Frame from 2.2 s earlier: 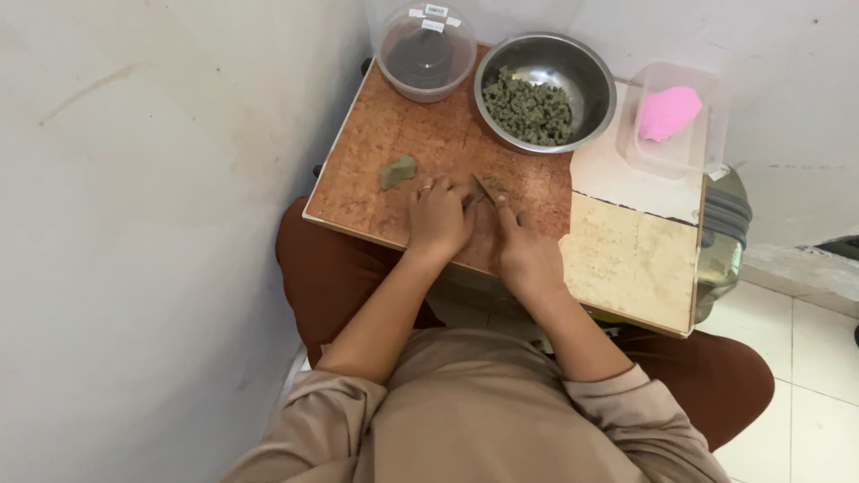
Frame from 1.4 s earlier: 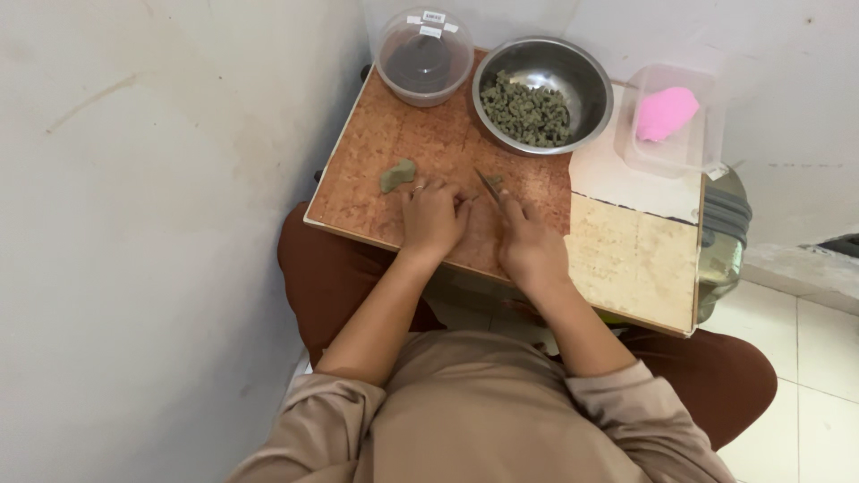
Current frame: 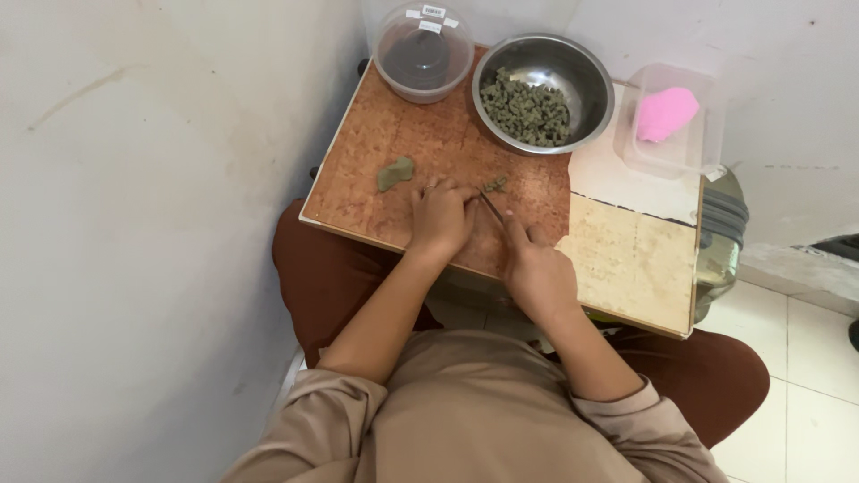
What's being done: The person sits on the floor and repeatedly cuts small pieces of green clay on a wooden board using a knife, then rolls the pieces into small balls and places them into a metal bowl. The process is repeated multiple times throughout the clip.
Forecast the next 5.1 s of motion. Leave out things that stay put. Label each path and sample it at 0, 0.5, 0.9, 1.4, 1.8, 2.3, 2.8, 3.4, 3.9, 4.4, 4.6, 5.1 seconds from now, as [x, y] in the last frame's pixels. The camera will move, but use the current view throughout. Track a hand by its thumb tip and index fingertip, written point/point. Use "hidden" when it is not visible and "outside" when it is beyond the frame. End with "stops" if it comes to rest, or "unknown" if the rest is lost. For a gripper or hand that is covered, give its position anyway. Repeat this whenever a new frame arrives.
knife with blue handle: [497, 213] [498, 205] [493, 195] [486, 201] [536, 206] [531, 201] [599, 157] [518, 207] [491, 208] [530, 233] [569, 213] [556, 195]
large lump of green clay: [395, 172] [395, 172] [395, 172] [395, 172] [395, 172] [395, 172] [395, 172] [471, 195] [474, 201] [432, 191] [424, 190] [406, 187]
small piece of green clay: hidden hidden hidden hidden hidden hidden hidden hidden hidden [510, 202] [510, 202] [492, 199]
left hand: [474, 203]/[477, 196] [476, 206]/[471, 203] [473, 206]/[468, 203] [469, 204]/[465, 200] [479, 195]/[475, 180] [500, 182]/[502, 159] [464, 136]/[463, 117] [474, 201]/[470, 188] [475, 207]/[475, 200] [428, 190]/[434, 180] [464, 196]/[462, 177] [487, 202]/[476, 172]
right hand: [515, 250]/[511, 215] [513, 244]/[510, 207] [505, 230]/[502, 193] [500, 228]/[496, 198] [538, 222]/[547, 203] [530, 220]/[540, 196] [595, 179]/[609, 160] [520, 225]/[529, 209] [500, 235]/[502, 212] [537, 251]/[540, 232] [575, 229]/[580, 210] [561, 205]/[556, 180]

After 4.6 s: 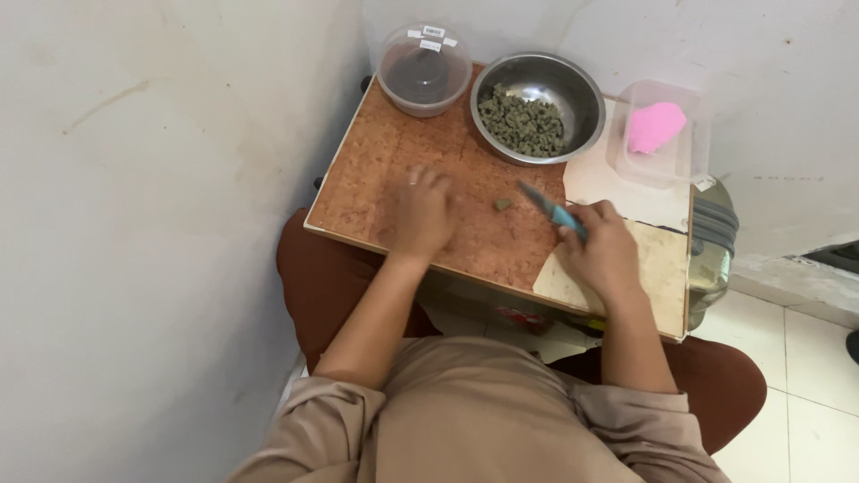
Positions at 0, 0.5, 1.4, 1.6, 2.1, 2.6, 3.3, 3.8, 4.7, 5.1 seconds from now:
knife with blue handle: [557, 215] [544, 197] [576, 212] stops
large lump of green clay: [418, 195] [400, 193] [413, 189] [410, 190] [413, 188] [409, 189] [403, 190] [409, 196] [402, 188] [414, 187]
small piece of green clay: [503, 204] [483, 202] hidden hidden hidden hidden hidden hidden [494, 258] [469, 218]
left hand: [456, 201]/[454, 182] [479, 206]/[467, 178] [432, 200]/[415, 189] [428, 189]/[417, 182] [407, 193]/[417, 179] [402, 196]/[418, 174] [404, 186]/[404, 188] [408, 193]/[403, 193] [405, 190]/[405, 183] [414, 191]/[412, 172]
right hand: [564, 231]/[568, 212] [550, 207]/[544, 183] [477, 250]/[464, 195] [430, 199]/[424, 148] [492, 272]/[491, 209] [417, 181]/[417, 128] [424, 197]/[419, 148] [494, 263]/[478, 217] [489, 264]/[480, 214] [444, 168]/[432, 141]

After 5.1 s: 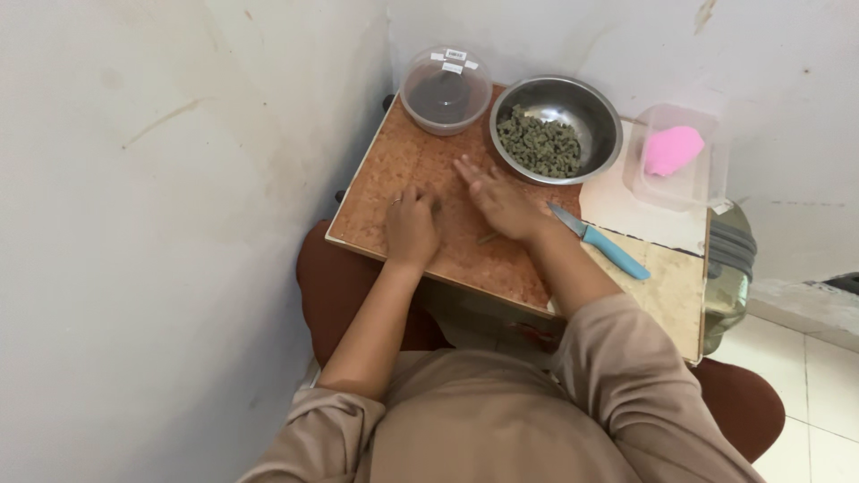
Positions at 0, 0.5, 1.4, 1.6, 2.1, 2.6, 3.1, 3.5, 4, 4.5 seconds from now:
knife with blue handle: [599, 240] [579, 228] [522, 243] [515, 236] [525, 241] [524, 234] [527, 228] [517, 222] [520, 233] [520, 235]
small piece of green clay: [489, 237] [511, 219] [496, 226] [495, 224] [502, 220] stops
left hand: [435, 209]/[434, 190] [491, 227]/[480, 217] [494, 228]/[490, 225] [492, 228]/[489, 227] [501, 224]/[499, 221] [492, 223]/[498, 219] [491, 223]/[494, 218] [487, 226]/[495, 216] [495, 221]/[497, 214] [492, 221]/[493, 217]
right hand: [466, 189]/[454, 162] [582, 245]/[592, 222] [527, 267]/[534, 242] [520, 267]/[525, 236] [530, 270]/[535, 240] [531, 267]/[538, 232] [530, 255]/[537, 230] [526, 254]/[527, 221] [530, 266]/[535, 228] [531, 271]/[534, 234]

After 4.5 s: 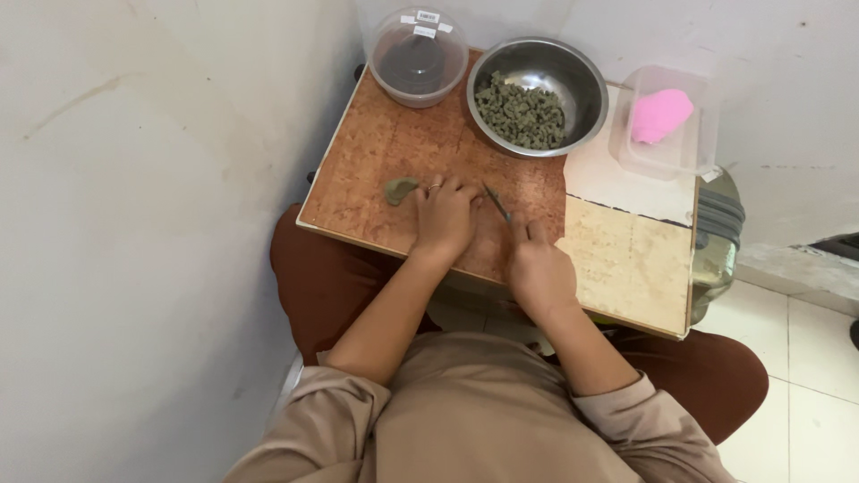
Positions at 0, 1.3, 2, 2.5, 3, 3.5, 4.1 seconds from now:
small piece of green clay: [483, 196] [490, 194] [494, 195] [495, 178] stops
right hand: [517, 252]/[520, 214] [510, 249]/[515, 218] [507, 243]/[512, 213] [510, 251]/[514, 216] [507, 244]/[510, 211] stops

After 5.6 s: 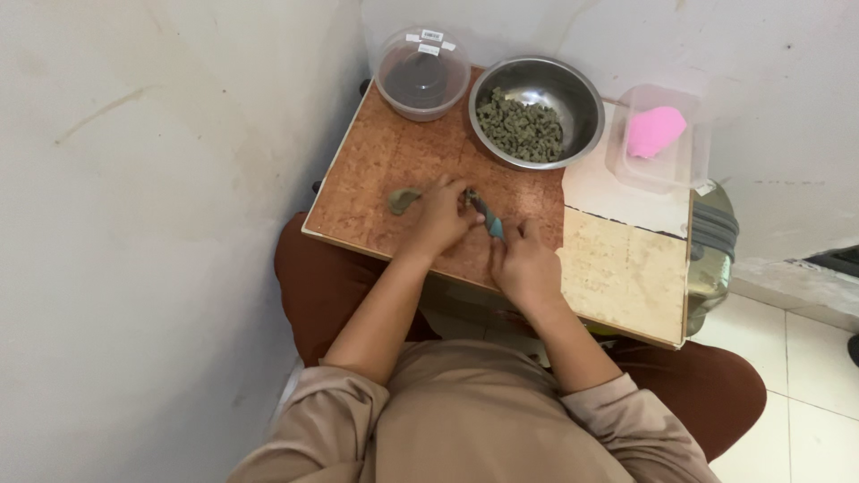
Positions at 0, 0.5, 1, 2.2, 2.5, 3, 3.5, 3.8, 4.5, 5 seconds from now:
knife with blue handle: [493, 224] [539, 184] [553, 182] [507, 231] [494, 231] [506, 230] [558, 215] [569, 218] stops
large lump of green clay: [403, 200] [403, 200] [403, 200] [471, 216] [469, 213] [435, 197] [422, 192] [421, 197] stops
small piece of green clay: [468, 199] [518, 148] hidden hidden hidden hidden hidden hidden hidden hidden
left hand: [480, 221]/[474, 184] [519, 162]/[521, 129] [483, 149]/[492, 136] [474, 220]/[475, 208] [472, 220]/[477, 210] [433, 201]/[440, 193] [427, 194]/[424, 189] [425, 194]/[422, 191] [424, 197]/[424, 192] [415, 201]/[421, 189]
right hand: [496, 242]/[503, 227] [537, 201]/[547, 183] [552, 200]/[559, 180] [507, 249]/[515, 232] [501, 265]/[506, 237] [512, 250]/[516, 236] [567, 228]/[568, 209] [476, 199]/[462, 177] [495, 269]/[488, 217] [423, 180]/[422, 134]

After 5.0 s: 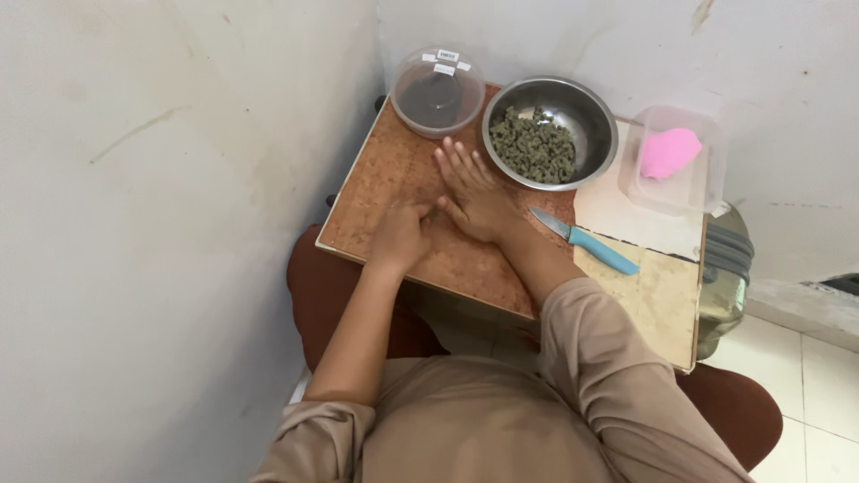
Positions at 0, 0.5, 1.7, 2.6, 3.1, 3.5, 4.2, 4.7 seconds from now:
large lump of green clay: [432, 217] [429, 219] [427, 209] [429, 210] [426, 212] [428, 211] [427, 209] [410, 210]
small piece of green clay: hidden [526, 295] hidden hidden hidden [488, 248] [483, 257] hidden
left hand: [430, 219]/[435, 208] [434, 226]/[430, 215] [429, 213]/[431, 202] [431, 213]/[435, 199] [432, 216]/[433, 206] [431, 215]/[434, 204] [430, 214]/[431, 203] [426, 206]/[420, 200]
right hand: [438, 199]/[438, 153] [509, 307]/[507, 245] [443, 207]/[444, 163] [445, 193]/[449, 153] [479, 272]/[472, 227] [457, 199]/[445, 171] [472, 216]/[465, 177] [448, 236]/[445, 196]

